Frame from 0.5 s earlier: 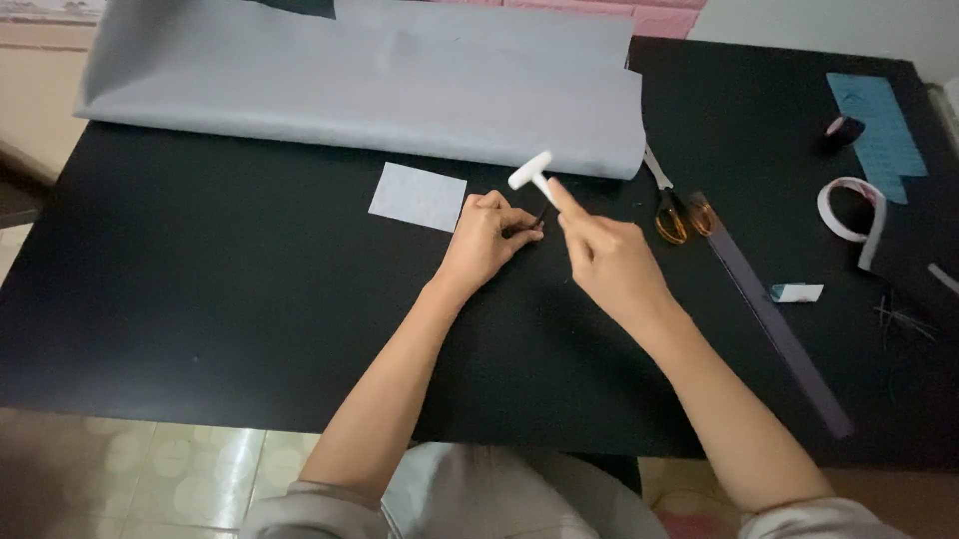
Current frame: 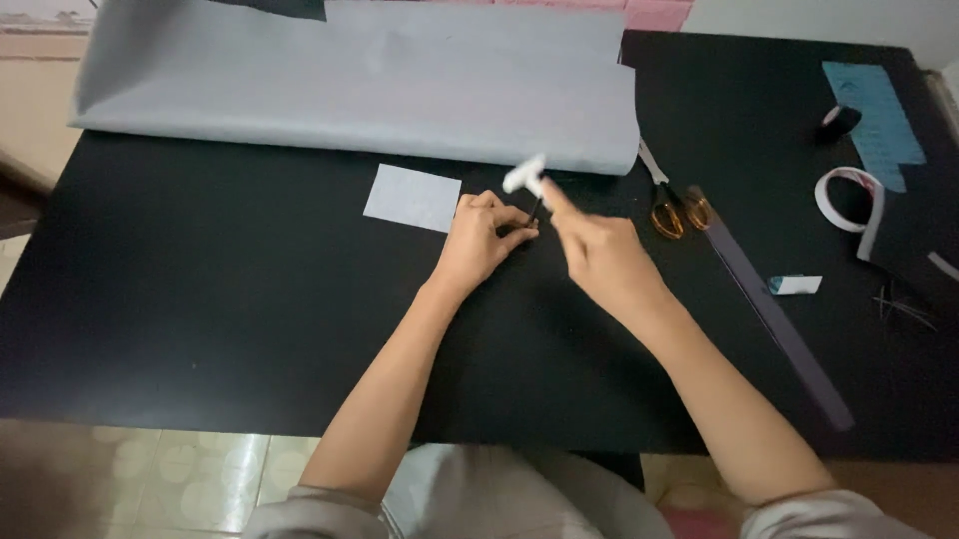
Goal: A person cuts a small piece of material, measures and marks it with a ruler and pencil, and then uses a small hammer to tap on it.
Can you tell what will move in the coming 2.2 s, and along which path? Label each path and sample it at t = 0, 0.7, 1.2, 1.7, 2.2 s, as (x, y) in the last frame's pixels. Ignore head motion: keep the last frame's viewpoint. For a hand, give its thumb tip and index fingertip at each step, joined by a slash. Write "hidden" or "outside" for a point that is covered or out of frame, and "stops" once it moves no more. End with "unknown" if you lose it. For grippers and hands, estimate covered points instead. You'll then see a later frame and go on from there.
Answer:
small white hammer: (529, 178) (521, 169) (527, 175) (532, 173) (570, 148)
right hand: (558, 228)/(544, 214) (551, 228)/(536, 206) (557, 227)/(537, 181) (560, 227)/(543, 177) (591, 192)/(587, 171)

